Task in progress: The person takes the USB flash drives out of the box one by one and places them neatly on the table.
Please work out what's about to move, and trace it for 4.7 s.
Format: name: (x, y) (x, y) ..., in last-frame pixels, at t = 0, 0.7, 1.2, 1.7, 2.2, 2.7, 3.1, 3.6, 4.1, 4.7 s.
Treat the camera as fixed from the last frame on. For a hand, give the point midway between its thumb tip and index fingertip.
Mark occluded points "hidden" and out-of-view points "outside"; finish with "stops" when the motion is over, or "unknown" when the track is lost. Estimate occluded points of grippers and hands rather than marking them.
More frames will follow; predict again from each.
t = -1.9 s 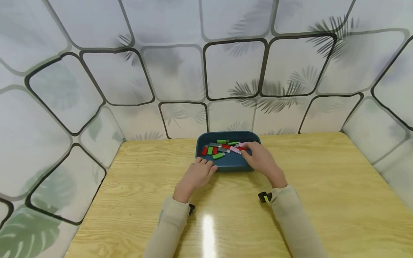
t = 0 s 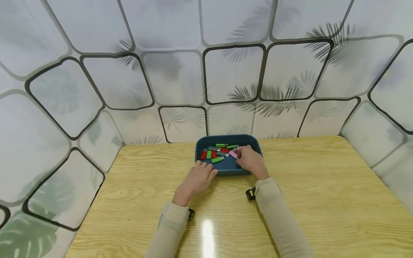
pink USB flash drive: (234, 154) (235, 155) (235, 156) (234, 154) (234, 150) (237, 148) (244, 148) (248, 151) (248, 150) (252, 165)
right hand: (237, 159) (239, 160) (240, 160) (241, 156) (240, 148) (244, 145) (251, 144) (253, 149) (252, 151) (250, 155)

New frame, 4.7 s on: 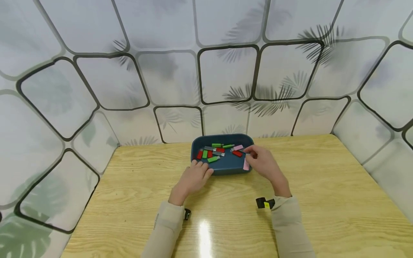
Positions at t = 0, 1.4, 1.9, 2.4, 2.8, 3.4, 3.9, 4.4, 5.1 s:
pink USB flash drive: (247, 164) (244, 190) hidden hidden hidden hidden hidden (246, 184) (246, 184)
right hand: (245, 154) (240, 184) (241, 185) (241, 184) (242, 184) (244, 185) (241, 178) (235, 158) (225, 153)

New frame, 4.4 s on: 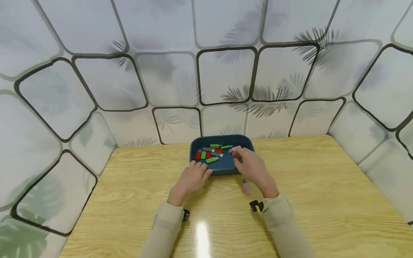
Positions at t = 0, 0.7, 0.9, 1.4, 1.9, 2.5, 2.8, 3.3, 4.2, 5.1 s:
right hand: (233, 159) (223, 153) (223, 154) (224, 157) (223, 160) (224, 157) (223, 158) (225, 158) stops

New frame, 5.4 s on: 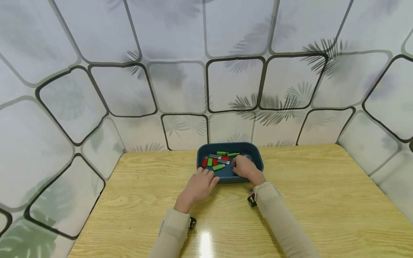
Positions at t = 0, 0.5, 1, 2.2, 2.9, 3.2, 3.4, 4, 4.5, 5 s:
pink USB flash drive: hidden (237, 159) (245, 164) (246, 171) (240, 177) (239, 189) (238, 190) hidden hidden hidden
right hand: (232, 168) (234, 151) (242, 156) (241, 169) (236, 179) (235, 190) (235, 191) (237, 195) (241, 195) (242, 196)

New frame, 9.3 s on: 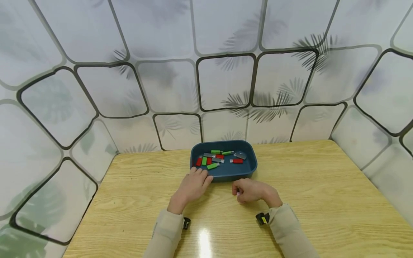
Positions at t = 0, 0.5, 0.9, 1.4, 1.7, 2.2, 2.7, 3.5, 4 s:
right hand: (237, 197) (236, 198) (233, 195) (233, 177) (230, 167) (221, 169) (223, 172) (215, 169) (220, 166)

